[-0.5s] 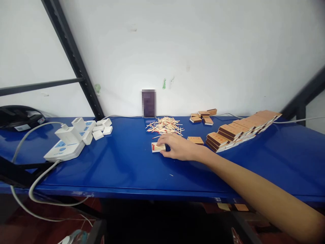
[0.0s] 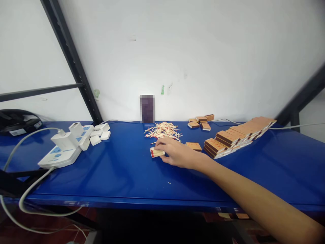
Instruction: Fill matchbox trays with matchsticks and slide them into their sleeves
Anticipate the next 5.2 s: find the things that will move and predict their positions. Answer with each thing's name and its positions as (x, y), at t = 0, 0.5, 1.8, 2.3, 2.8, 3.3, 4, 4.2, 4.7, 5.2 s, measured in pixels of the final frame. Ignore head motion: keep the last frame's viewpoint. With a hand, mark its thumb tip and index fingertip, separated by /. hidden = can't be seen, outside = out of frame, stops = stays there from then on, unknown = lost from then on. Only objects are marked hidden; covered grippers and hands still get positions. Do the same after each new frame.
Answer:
right hand: (161, 156)/(156, 154) (164, 154)/(161, 150) (166, 147)/(165, 149) (167, 143)/(165, 144) (169, 143)/(169, 144) (171, 143)/(172, 144) (176, 143)/(172, 147) (177, 144)/(175, 147) (169, 142)/(171, 144) (167, 148)/(167, 150)

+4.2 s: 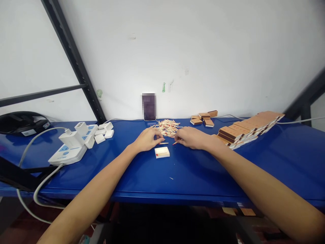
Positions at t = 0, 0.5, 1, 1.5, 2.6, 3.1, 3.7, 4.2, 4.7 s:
left hand: (165, 139)/(163, 141) (161, 141)/(161, 142) (158, 139)/(161, 139) (160, 141)/(162, 142) (163, 145)/(161, 145) (159, 141)/(164, 142) (155, 139)/(162, 138) (157, 140)/(161, 142) (163, 146)/(164, 138)
right hand: (179, 140)/(178, 144) (172, 139)/(174, 141) (170, 145)/(170, 147) (180, 135)/(180, 137) (180, 138)/(180, 140) (172, 135)/(172, 138) (172, 133)/(173, 135) (172, 134)/(168, 137) (168, 138)/(166, 143)

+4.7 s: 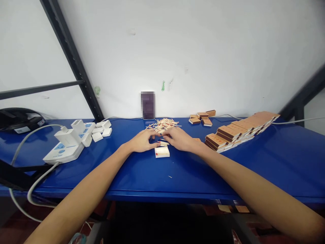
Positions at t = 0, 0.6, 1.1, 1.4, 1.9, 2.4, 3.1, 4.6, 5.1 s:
small bunch of matchsticks: (163, 143) (162, 142) (161, 141) (162, 141) (162, 141) (161, 149) stops
left hand: (162, 144)/(163, 137) (163, 143)/(161, 142) (163, 141)/(158, 143) (162, 141)/(157, 143) (162, 144)/(157, 146) (159, 151)/(157, 149) (163, 152)/(160, 152) (158, 151)/(158, 152) (163, 150)/(156, 149)
right hand: (166, 137)/(164, 141) (161, 142)/(166, 148) (162, 141)/(165, 145) (163, 141)/(163, 142) (164, 143)/(165, 146) (164, 151)/(166, 154) (161, 152)/(166, 153) (164, 152)/(165, 154) (160, 151)/(164, 150)

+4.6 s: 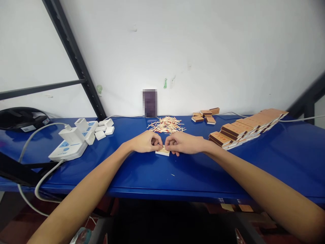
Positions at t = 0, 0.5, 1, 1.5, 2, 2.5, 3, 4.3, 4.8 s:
left hand: (160, 149)/(161, 150) (165, 148)/(158, 148) (164, 152)/(161, 149) (163, 154)/(165, 150) (158, 133)/(160, 131) (162, 131)/(161, 132) (160, 132)/(160, 133) (154, 134)/(160, 132) (155, 135)/(153, 136)
right hand: (167, 150)/(168, 152) (163, 149)/(167, 148) (172, 134)/(170, 139) (178, 128)/(177, 133) (171, 136)/(166, 131) (171, 135)/(166, 132) (171, 134)/(168, 134) (169, 135)/(164, 134) (168, 136)/(163, 133)

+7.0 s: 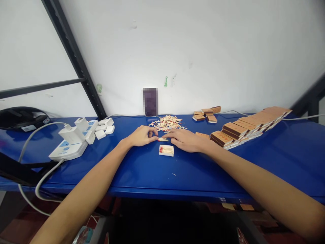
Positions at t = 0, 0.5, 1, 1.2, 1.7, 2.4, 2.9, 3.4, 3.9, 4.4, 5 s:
left hand: (159, 138)/(157, 138) (153, 132)/(155, 132) (156, 132)/(158, 130) (158, 131)/(158, 130) (157, 133)/(157, 134) (154, 135)/(155, 137) (156, 135)/(158, 135) (156, 134)/(161, 134) (155, 135)/(155, 134) (156, 136)/(157, 136) (161, 136)/(162, 138)
right hand: (171, 139)/(161, 137) (176, 134)/(170, 133) (174, 135)/(167, 134) (174, 134)/(167, 133) (174, 133)/(173, 134) (170, 131)/(169, 133) (171, 132)/(166, 133) (167, 131)/(165, 133) (163, 133)/(161, 135) (168, 126)/(166, 129) (171, 127)/(169, 129)

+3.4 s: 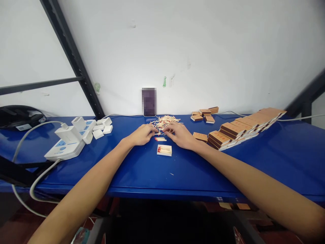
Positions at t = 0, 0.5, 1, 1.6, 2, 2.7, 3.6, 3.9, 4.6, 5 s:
small bunch of matchsticks: (160, 139) (160, 139) (160, 139) (162, 139) (162, 139) (162, 138) (161, 137) (164, 145) (164, 149) (162, 153)
left hand: (154, 134)/(159, 134) (154, 135)/(153, 134) (154, 136)/(155, 136) (159, 136)/(160, 138) (163, 137)/(161, 138) (162, 139)/(158, 141) (157, 140)/(158, 143) (163, 149)/(162, 151) (158, 159)/(153, 154) (160, 156)/(153, 153)
right hand: (166, 131)/(163, 133) (161, 132)/(159, 135) (166, 126)/(164, 129) (169, 127)/(167, 129) (168, 134)/(165, 132) (162, 139)/(163, 139) (162, 141)/(166, 143) (166, 150)/(171, 154) (168, 156)/(163, 150) (164, 161)/(159, 153)

